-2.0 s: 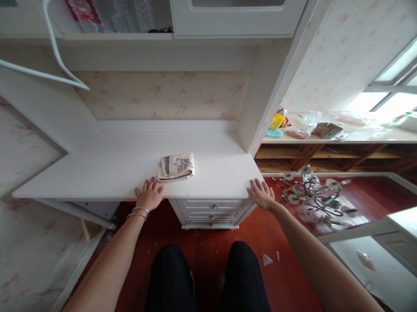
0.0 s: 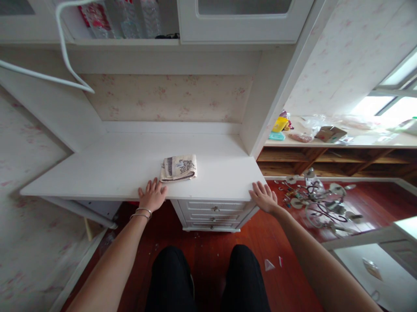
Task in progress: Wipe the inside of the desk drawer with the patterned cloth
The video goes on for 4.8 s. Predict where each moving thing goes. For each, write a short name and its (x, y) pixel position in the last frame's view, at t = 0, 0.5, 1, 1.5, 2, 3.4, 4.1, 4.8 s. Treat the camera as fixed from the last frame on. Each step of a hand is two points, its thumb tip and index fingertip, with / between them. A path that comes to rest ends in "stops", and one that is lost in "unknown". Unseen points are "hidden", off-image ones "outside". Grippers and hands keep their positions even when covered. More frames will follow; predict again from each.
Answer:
patterned beige cloth: (179, 168) (179, 168) (179, 168) (179, 168) (179, 168) (179, 168) (179, 169) (178, 179)
white-fronted wooden desk drawer: (216, 206) (216, 206) (216, 206) (216, 206) (216, 206) (218, 225) (220, 257) (224, 262)

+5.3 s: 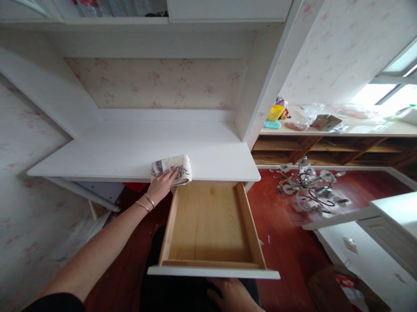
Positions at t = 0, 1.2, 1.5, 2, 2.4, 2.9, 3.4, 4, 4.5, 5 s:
patterned beige cloth: (172, 170) (204, 198) (217, 200) (218, 206) (217, 209) (225, 205) (229, 239) (194, 232) (196, 200) (216, 200)
left hand: (168, 182)/(180, 170) (213, 215)/(212, 198) (226, 217)/(226, 200) (226, 226)/(228, 207) (224, 229)/(227, 209) (235, 223)/(239, 209) (228, 258)/(241, 252) (185, 247)/(203, 234) (194, 211)/(206, 202) (218, 211)/(227, 204)
right hand: (212, 294)/(204, 280) (217, 296)/(205, 278) (217, 298)/(205, 279) (213, 295)/(205, 286) (211, 296)/(205, 287) (215, 295)/(206, 287) (215, 289)/(207, 287) (215, 290)/(209, 289) (214, 289)/(207, 286) (214, 300)/(203, 282)

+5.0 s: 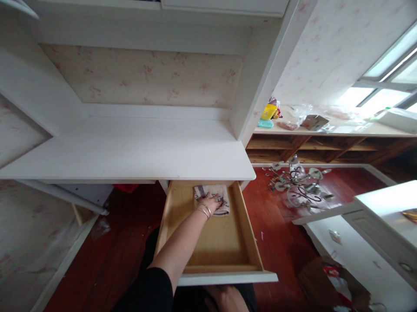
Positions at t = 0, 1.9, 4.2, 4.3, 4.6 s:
patterned beige cloth: (212, 199) (198, 199) (219, 201) (220, 201) (223, 227)
left hand: (214, 210)/(223, 203) (200, 215)/(207, 204) (219, 215)/(228, 205) (222, 216)/(230, 207) (223, 240)/(230, 239)

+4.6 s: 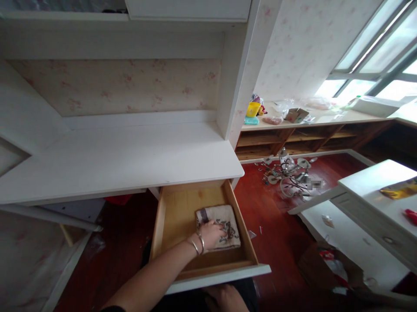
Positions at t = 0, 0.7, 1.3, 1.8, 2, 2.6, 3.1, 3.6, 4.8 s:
patterned beige cloth: (218, 228) (182, 241) (185, 204) (214, 200) (215, 209) (191, 243) (181, 211) (182, 205) (155, 210)
left hand: (218, 241)/(225, 239) (176, 260)/(188, 254) (186, 213)/(194, 207) (216, 211)/(222, 205) (217, 222)/(223, 216) (188, 256)/(196, 254) (178, 220)/(187, 213) (187, 222)/(189, 207) (157, 213)/(169, 203)
right hand: (212, 304)/(198, 293) (211, 303)/(197, 290) (211, 302)/(199, 290) (211, 302)/(199, 291) (211, 302)/(199, 292) (210, 298)/(198, 291) (209, 299)/(198, 291) (210, 299)/(199, 291) (204, 296)/(197, 293)

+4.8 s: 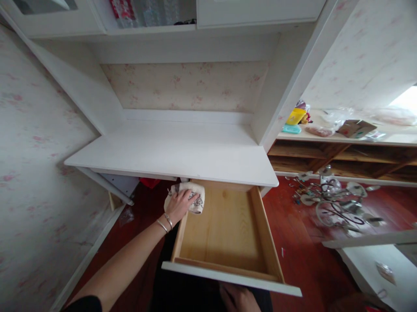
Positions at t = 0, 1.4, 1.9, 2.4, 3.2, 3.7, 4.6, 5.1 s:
patterned beige cloth: (186, 198) (195, 256) (263, 270) (287, 253) (262, 204) (285, 272) (182, 233) (185, 195)
left hand: (187, 201)/(198, 195) (198, 263)/(202, 257) (269, 285)/(270, 267) (275, 261)/(298, 257) (265, 209)/(270, 208) (277, 279)/(292, 276) (188, 242)/(195, 243) (188, 199)/(196, 195)

